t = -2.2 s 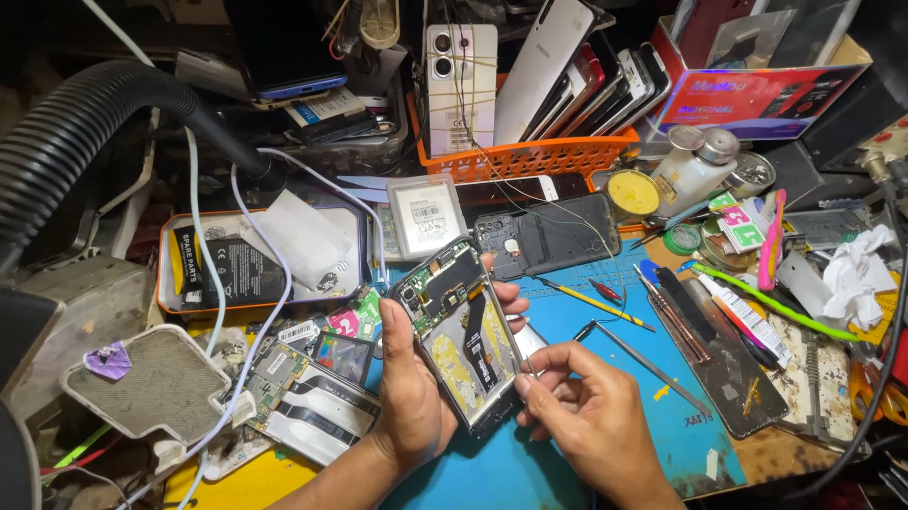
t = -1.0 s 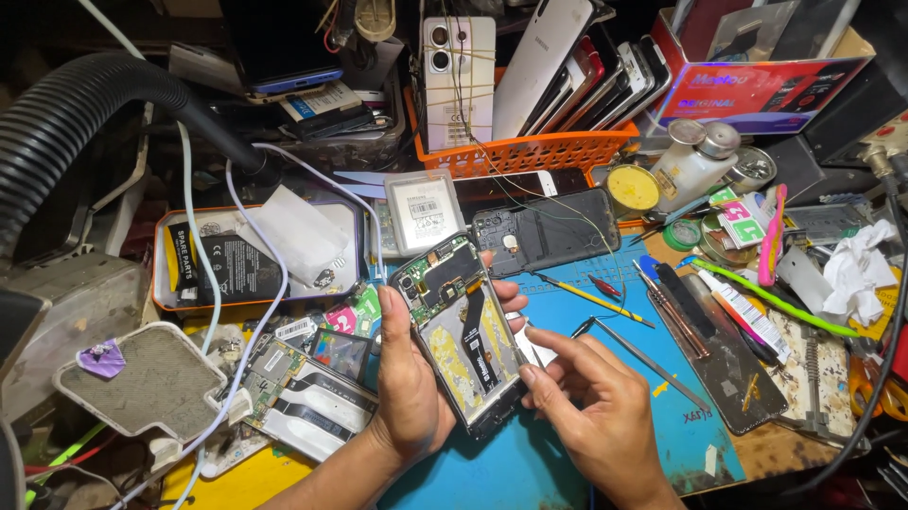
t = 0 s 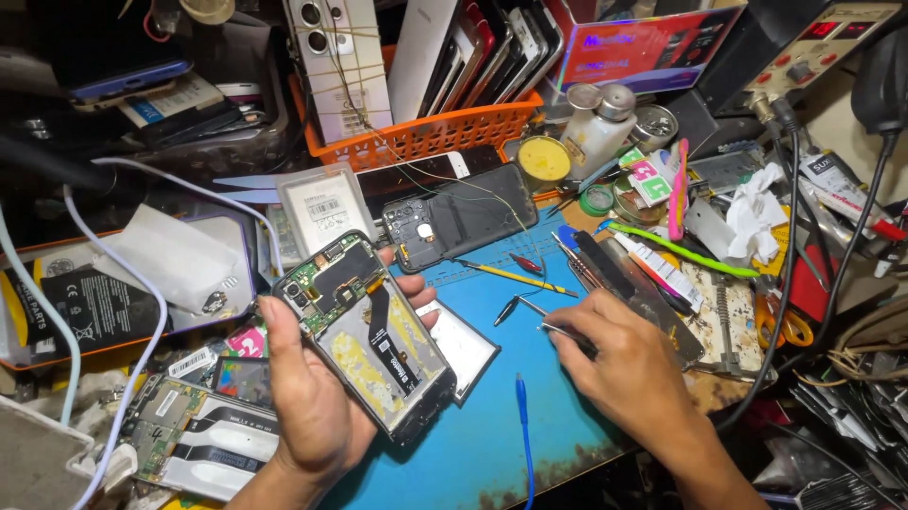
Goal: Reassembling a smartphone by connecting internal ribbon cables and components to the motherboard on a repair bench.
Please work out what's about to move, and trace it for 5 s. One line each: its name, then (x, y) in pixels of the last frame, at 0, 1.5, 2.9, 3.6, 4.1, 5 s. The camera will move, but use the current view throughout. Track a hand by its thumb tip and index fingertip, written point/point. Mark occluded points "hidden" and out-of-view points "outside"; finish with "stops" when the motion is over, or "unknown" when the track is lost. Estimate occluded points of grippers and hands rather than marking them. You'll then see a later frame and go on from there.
opened smartphone with exposed motherboard and ribbon cable: (366, 337) (405, 361) (430, 444) (398, 314) (421, 349) (425, 359)
metal tweezers: (575, 339) hidden hidden (557, 365) (572, 352) (535, 381)
left hand: (262, 304)/(388, 259) (326, 282)/(444, 288) (418, 316)/(498, 395) (392, 316)/(398, 266) (419, 333)/(429, 278) (435, 346)/(452, 302)
right hand: (555, 334)/(549, 323) (534, 327)/(526, 307) (476, 355)/(464, 351) (567, 285)/(541, 267) (530, 331)/(504, 301) (498, 363)/(489, 351)

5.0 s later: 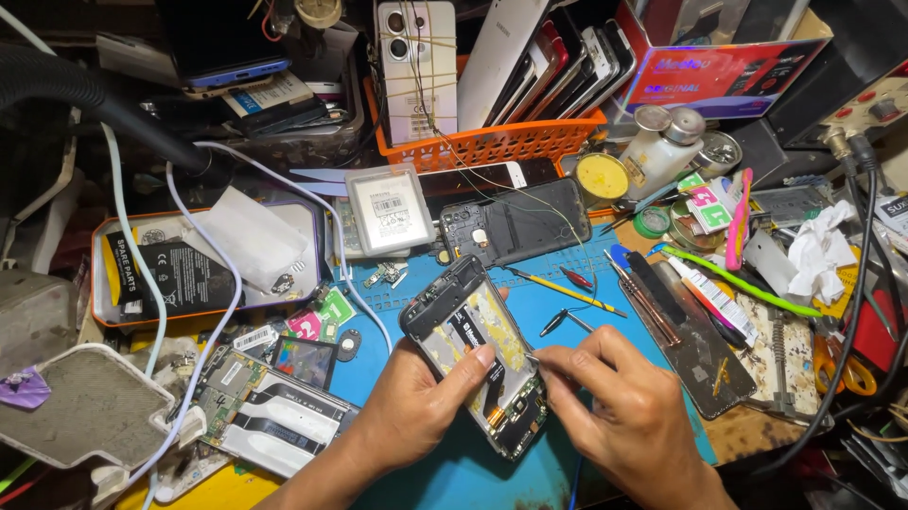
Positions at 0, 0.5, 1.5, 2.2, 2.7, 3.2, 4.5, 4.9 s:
metal tweezers: (582, 392) (582, 384) (581, 380) (573, 374) (575, 370) (570, 369) (572, 378) (587, 376)
left hand: (488, 346)/(504, 305) (491, 350)/(506, 304) (498, 360)/(510, 305) (497, 357)/(502, 295) (489, 342)/(497, 291) (491, 349)/(495, 289) (497, 350)/(507, 299) (488, 342)/(500, 299)
right hand: (545, 370)/(537, 357) (540, 367)/(537, 359) (543, 362)/(538, 349) (533, 346)/(530, 323) (534, 352)/(532, 321) (533, 345)/(530, 330) (534, 352)/(531, 341) (548, 351)/(543, 340)

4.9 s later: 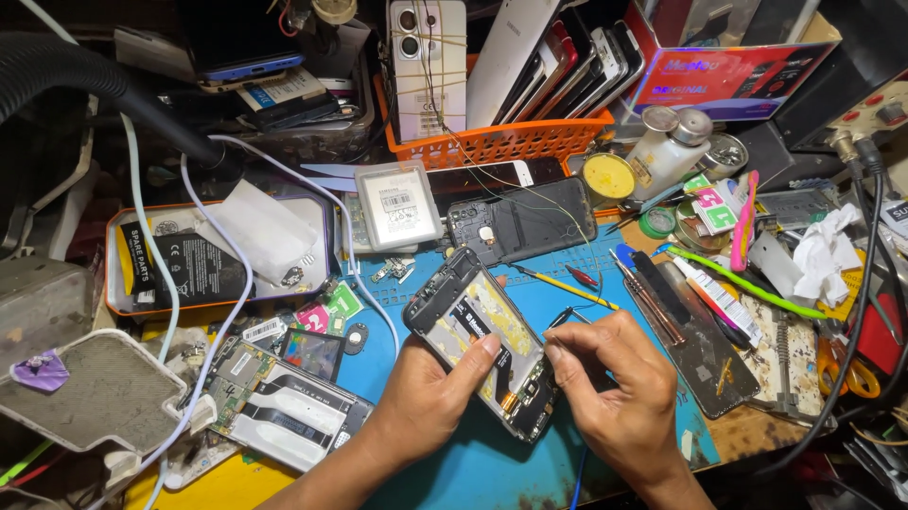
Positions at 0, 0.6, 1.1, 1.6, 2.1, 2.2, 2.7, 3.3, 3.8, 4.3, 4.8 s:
metal tweezers: (593, 371) (571, 367) (559, 367) (566, 363) (574, 366) (572, 365) (571, 363) (586, 364) stops
left hand: (495, 336)/(507, 295) (503, 347)/(518, 337) (500, 348)/(520, 340) (496, 341)/(516, 323) (502, 344)/(511, 296) (501, 345)/(518, 314) (495, 342)/(513, 325) (500, 344)/(507, 288) (500, 346)/(512, 292) stops
right hand: (554, 346)/(550, 335) (540, 345)/(534, 323) (532, 338)/(528, 328) (532, 336)/(530, 324) (538, 344)/(535, 321) (537, 341)/(531, 319) (534, 337)/(532, 324) (542, 350)/(540, 328) (543, 351)/(541, 335) (538, 350)/(539, 349) (538, 349)/(536, 340)

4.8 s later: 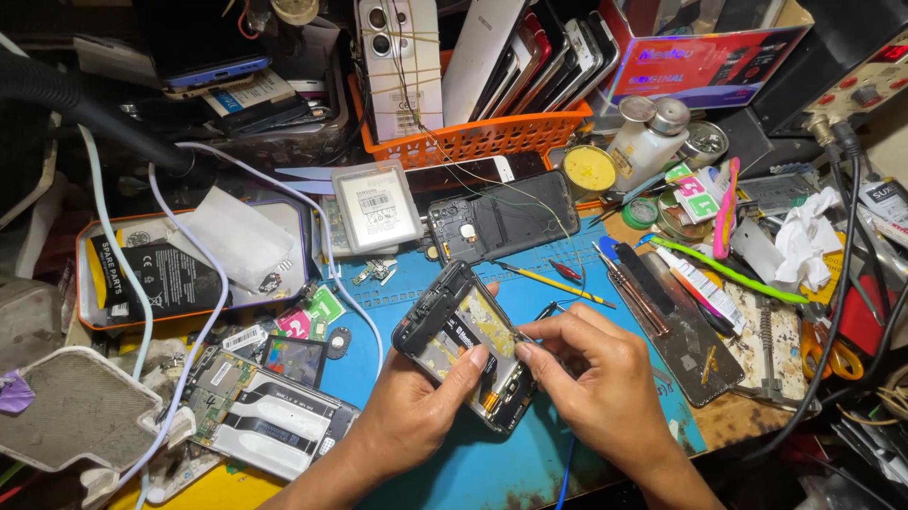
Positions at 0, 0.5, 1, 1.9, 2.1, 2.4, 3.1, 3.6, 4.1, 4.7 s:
opened smartphone with exposed motherboard and ribbon cable: (467, 348) (468, 354) (465, 344) (530, 406) (525, 425) (492, 384) (470, 357) (471, 363) stops
metal tweezers: (570, 361) (572, 365) (587, 360) (638, 310) (601, 302) (577, 288) (526, 258) (515, 265) (513, 272) (516, 289)
left hand: (483, 349)/(493, 295) (484, 350)/(496, 299) (478, 343)/(483, 282) (480, 370)/(532, 369) (491, 350)/(579, 385) (450, 299)/(543, 359) (424, 277)/(524, 297) (433, 287)/(522, 327) (434, 291)/(524, 324) (424, 290)/(526, 326)
right hand: (521, 348)/(519, 338) (523, 353)/(524, 351) (540, 344)/(535, 336) (590, 307)/(574, 305) (548, 302)/(529, 300) (685, 205)/(621, 201) (514, 258)/(516, 251) (493, 276)/(516, 253) (489, 284)/(512, 262) (493, 302)/(515, 283)

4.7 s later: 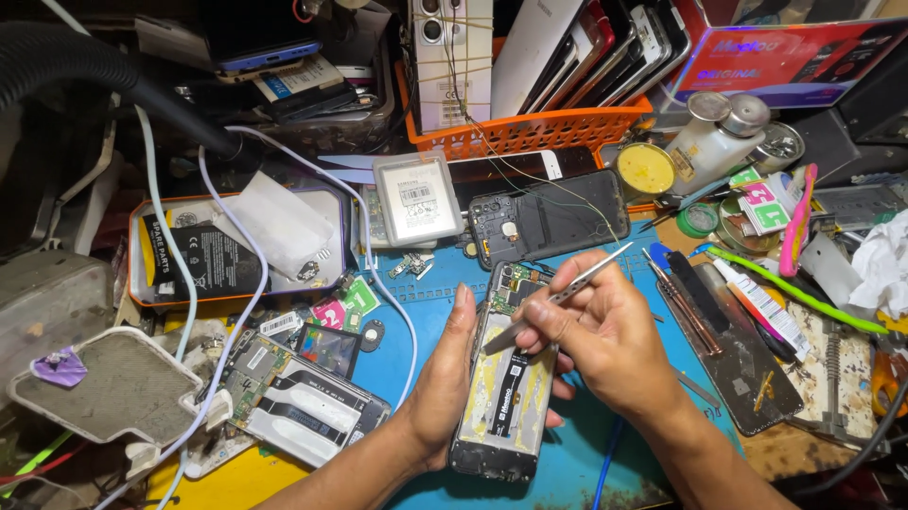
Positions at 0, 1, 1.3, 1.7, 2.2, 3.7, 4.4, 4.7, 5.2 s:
metal tweezers: (559, 297) (583, 286) (574, 291) (566, 295) (587, 285) (572, 291) (574, 293) (563, 308) (608, 298)
left hand: (462, 291)/(566, 336) (462, 298)/(567, 329) (469, 301)/(566, 349) (479, 304)/(566, 333) (459, 297)/(565, 329) (462, 295)/(562, 308) (463, 302)/(565, 316) (455, 296)/(566, 321) (451, 306)/(555, 323)
right hand: (533, 309)/(558, 291) (554, 290)/(588, 277) (545, 298)/(575, 282) (534, 303)/(563, 284) (560, 288)/(590, 276) (542, 293)/(571, 285) (544, 294)/(574, 285) (531, 315)/(559, 305) (586, 297)/(606, 283)

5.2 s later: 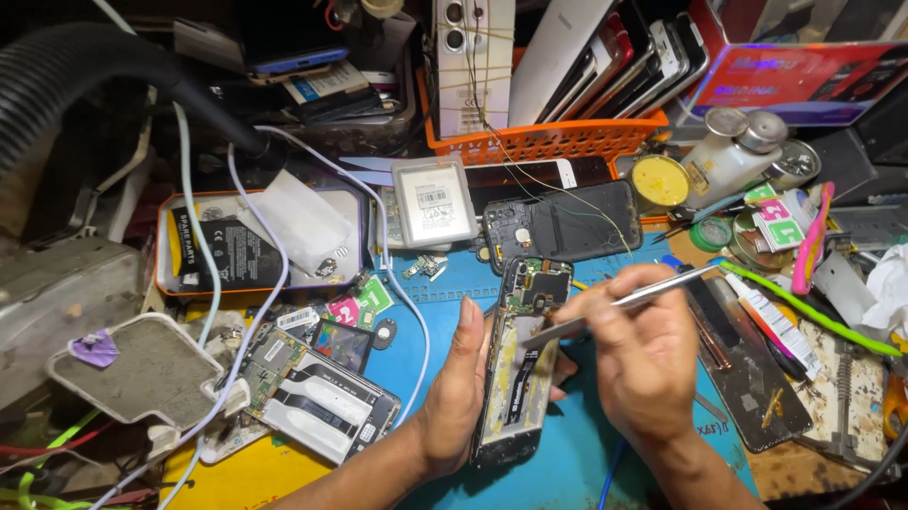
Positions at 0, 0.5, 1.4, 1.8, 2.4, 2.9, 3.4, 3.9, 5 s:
opened smartphone with exposed motherboard and ribbon cable: (521, 363) (491, 345) (494, 359) (503, 359) (505, 367) (504, 367) (504, 361) (503, 359) (552, 414)
metal tweezers: (619, 305) (571, 347) (573, 326) (577, 339) (578, 352) (570, 358) (571, 358) (639, 353) (672, 310)
left hand: (464, 307)/(566, 327) (452, 290)/(538, 279) (471, 319)/(565, 314) (487, 320)/(567, 327) (487, 312)/(572, 341) (484, 305)/(573, 344) (477, 298)/(550, 340) (451, 276)/(559, 308) (527, 368)/(570, 372)
right hand: (597, 303)/(617, 291) (500, 345)/(511, 314) (501, 344)/(543, 341) (509, 352)/(560, 356) (511, 358)/(559, 367) (502, 361)/(554, 375) (502, 371)/(553, 383) (583, 370)/(616, 351) (615, 336)/(625, 343)

